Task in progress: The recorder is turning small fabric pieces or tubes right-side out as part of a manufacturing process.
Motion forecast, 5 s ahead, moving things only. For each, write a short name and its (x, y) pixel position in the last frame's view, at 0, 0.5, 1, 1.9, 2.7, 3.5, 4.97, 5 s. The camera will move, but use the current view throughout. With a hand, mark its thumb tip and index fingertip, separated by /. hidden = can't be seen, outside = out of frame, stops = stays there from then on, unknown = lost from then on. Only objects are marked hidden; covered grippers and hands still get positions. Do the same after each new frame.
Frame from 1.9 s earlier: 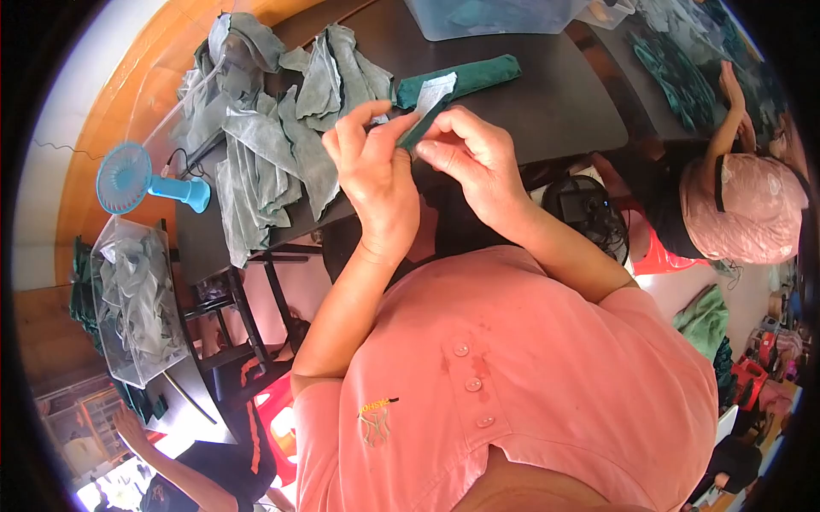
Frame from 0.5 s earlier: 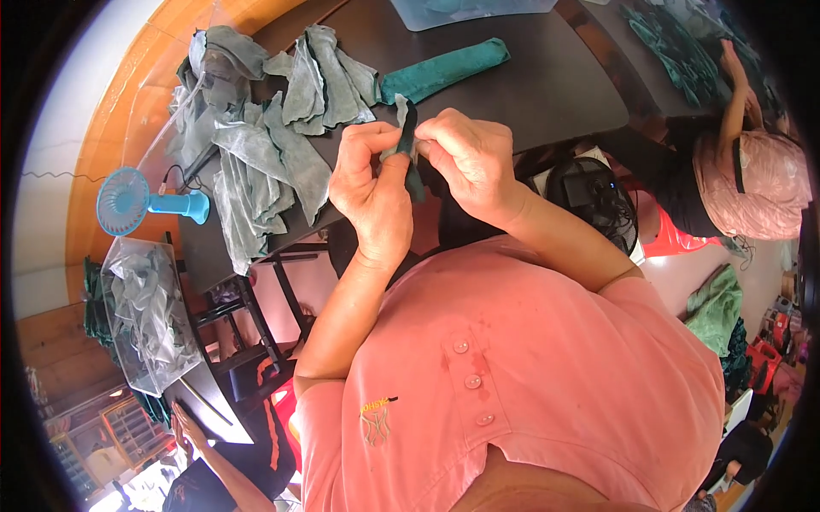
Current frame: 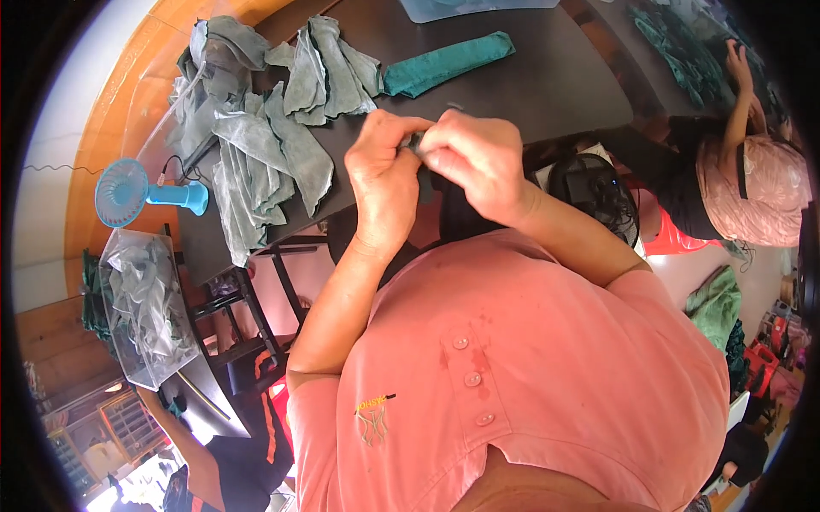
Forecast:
green velvet fabric tube with grey reverse: (416, 145) (410, 139) (414, 159) (378, 139) (382, 148) (372, 179) (431, 174) (431, 181)
left hand: (414, 156)/(429, 133) (400, 153)/(416, 120) (407, 160)/(413, 145) (373, 144)/(371, 124) (376, 155)/(372, 142) (357, 177)/(368, 171) (406, 174)/(419, 188) (410, 180)/(424, 199)
right hand: (428, 151)/(435, 151) (422, 164)/(437, 154) (440, 138)/(433, 131) (393, 182)/(384, 119) (399, 128)/(383, 112) (415, 157)/(404, 147) (394, 120)/(411, 110) (388, 123)/(407, 112)

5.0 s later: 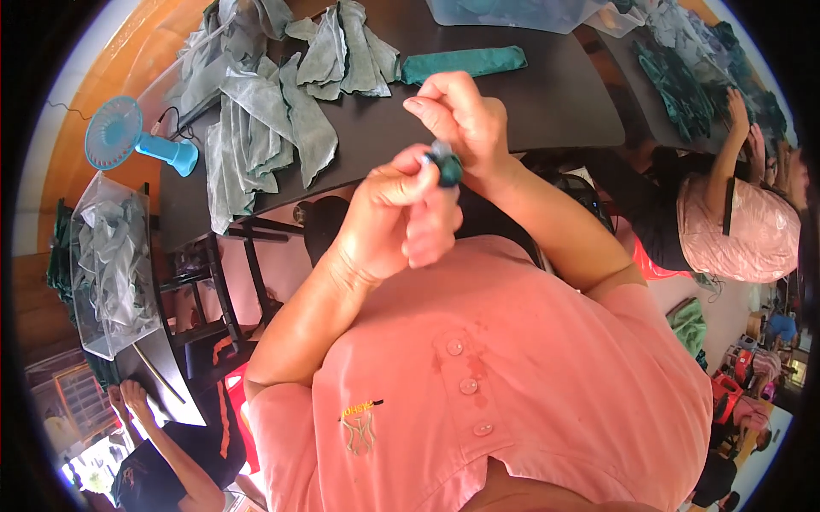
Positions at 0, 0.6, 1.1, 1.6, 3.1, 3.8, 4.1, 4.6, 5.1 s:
green velvet fabric tube with grey reverse: (442, 164) (384, 135) (403, 141) (362, 113) (414, 173) (446, 200) (436, 239) (512, 219) (495, 191)
left hand: (428, 155)/(435, 178) (334, 133)/(422, 219) (393, 136)/(450, 198) (323, 112)/(407, 154) (443, 234)/(446, 190) (390, 285)/(400, 247) (407, 260)/(430, 167) (472, 296)/(476, 229) (378, 200)/(400, 203)
right hand: (406, 104)/(427, 98) (433, 83)/(433, 69) (458, 136)/(465, 125) (469, 191)/(476, 187) (476, 151)/(495, 162) (512, 173)/(531, 171) (448, 240)/(468, 221) (515, 180)/(566, 194) (573, 189)/(581, 197)

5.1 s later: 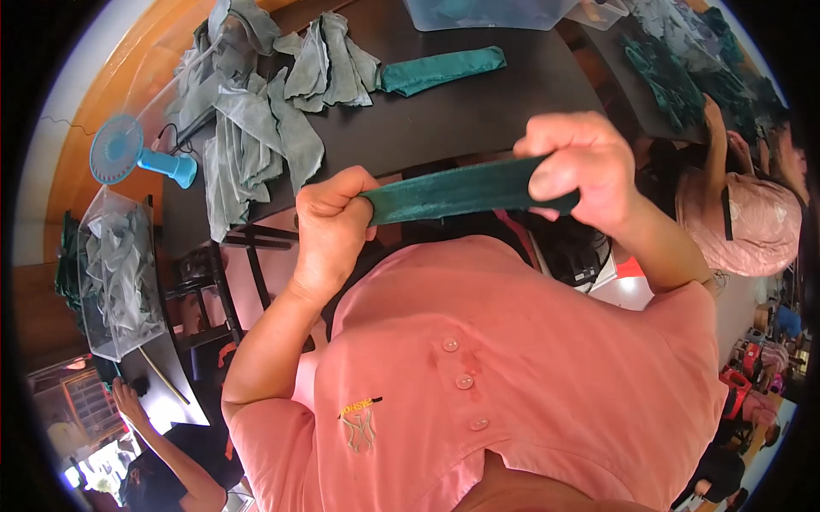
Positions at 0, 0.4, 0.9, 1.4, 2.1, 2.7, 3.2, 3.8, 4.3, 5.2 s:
green velvet fabric tube with grey reverse: (464, 189) (419, 50) (422, 45) stops
green velvet fabric tube with grey reverse: (345, 61) (345, 61) (333, 56) (407, 72) (408, 91) (395, 111) (385, 120) (386, 132) (391, 137) (396, 125)
left hand: (359, 205)/(379, 207) (320, 78)/(314, 76) (320, 67)/(315, 62) (371, 90)/(384, 85) (420, 118)/(399, 114) (393, 127)/(386, 122) (379, 129)/(372, 123) (378, 140)/(381, 136) (372, 137)/(378, 137) (392, 134)/(385, 126)
right hand: (541, 182)/(551, 189) (460, 33)/(476, 24) (317, 49)/(336, 60) (405, 61)/(397, 61) (392, 87)/(423, 98) (399, 103)/(404, 114) (387, 113)/(395, 121) (392, 133)/(400, 138) (400, 137)/(402, 146) (408, 129)/(411, 138)

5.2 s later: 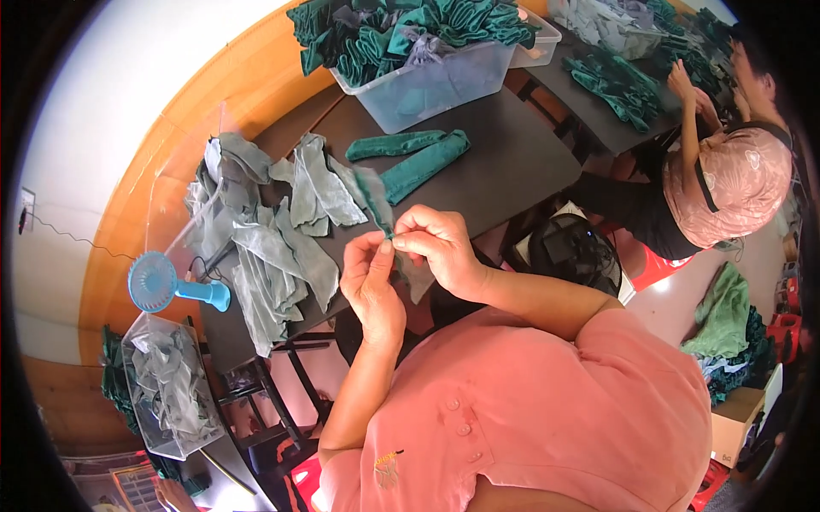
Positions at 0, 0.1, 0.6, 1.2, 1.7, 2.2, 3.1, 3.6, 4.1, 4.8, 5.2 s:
green velvet fabric tube with grey reverse: (391, 236) (396, 234) (389, 239) (383, 248) (384, 235) (393, 231) (394, 243) (390, 265) (402, 266) (398, 269) (405, 280)
left hand: (389, 246)/(381, 238) (393, 245)/(387, 235) (389, 245)/(382, 240) (376, 252)/(370, 260) (381, 246)/(377, 240) (382, 246)/(379, 240) (383, 255)/(386, 241) (387, 266)/(394, 250) (405, 265)/(414, 251) (391, 275)/(398, 261) (403, 279)/(409, 259)
right hand: (401, 238)/(406, 244) (401, 237)/(407, 243) (399, 248)/(402, 253) (399, 247)/(403, 253) (395, 241)/(400, 242) (403, 250)/(409, 249) (403, 275)/(410, 269) (408, 265)/(416, 260) (417, 271)/(427, 268) (419, 251)/(415, 245) (422, 257)/(417, 254)

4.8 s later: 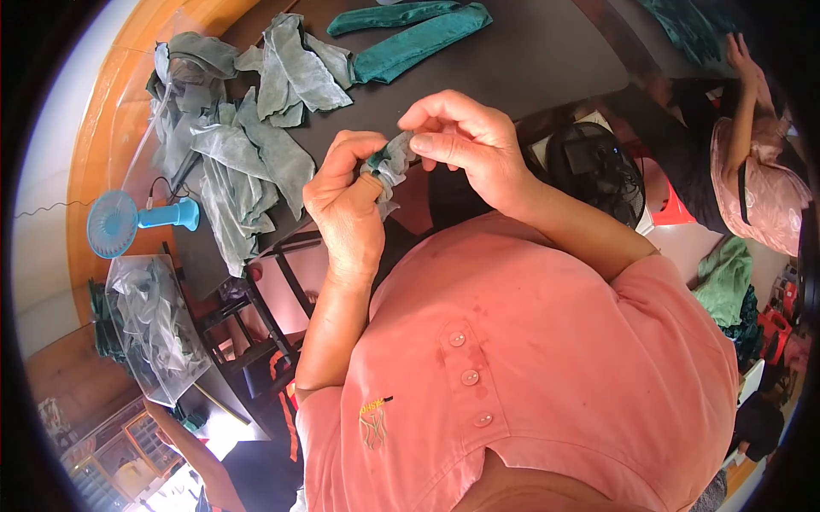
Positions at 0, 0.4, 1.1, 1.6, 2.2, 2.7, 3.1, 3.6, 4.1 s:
green velvet fabric tube with grey reverse: (389, 164) (398, 178) (382, 163) (375, 137) (411, 161) (379, 202) (340, 178) (387, 197) (443, 113)
left hand: (379, 172)/(389, 153) (396, 176)/(404, 152) (377, 174)/(374, 158) (376, 138)/(367, 131) (400, 170)/(422, 172) (339, 232)/(423, 295) (323, 196)/(411, 196) (382, 223)/(416, 242) (344, 186)/(390, 186)
right hand: (417, 141)/(413, 133) (421, 150)/(415, 146) (404, 129)/(394, 123) (398, 122)/(390, 111) (356, 122)/(371, 114) (319, 196)/(328, 178) (382, 182)/(361, 162) (451, 189)/(460, 167) (455, 100)/(482, 111)

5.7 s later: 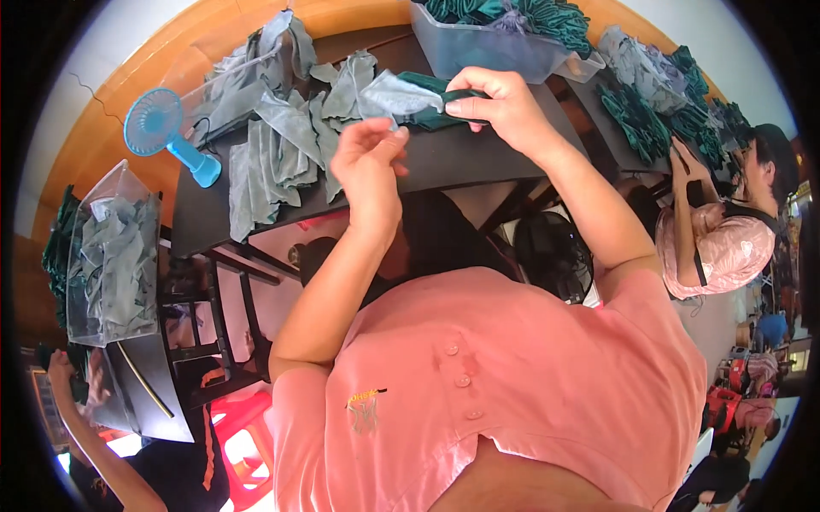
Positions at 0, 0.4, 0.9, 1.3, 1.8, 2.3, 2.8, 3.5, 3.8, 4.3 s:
green velvet fabric tube with grey reverse: (423, 101) (462, 144) (448, 161) (455, 161) (450, 149) (414, 163) (424, 160) (437, 184) (439, 190) (432, 201)
left hand: (405, 130)/(398, 122) (451, 144)/(441, 145) (435, 161)/(435, 161) (443, 165)/(437, 157) (437, 145)/(438, 138) (400, 160)/(407, 147) (420, 174)/(419, 164) (428, 189)/(428, 183) (436, 197)/(443, 181) (429, 206)/(436, 192)
right hand: (447, 113)/(445, 112) (457, 137)/(456, 142) (454, 167)/(456, 165) (467, 165)/(467, 160) (469, 159)/(469, 160) (454, 219)/(455, 206) (436, 170)/(446, 164) (454, 191)/(460, 185) (455, 206)/(458, 197) (451, 198)/(456, 193)

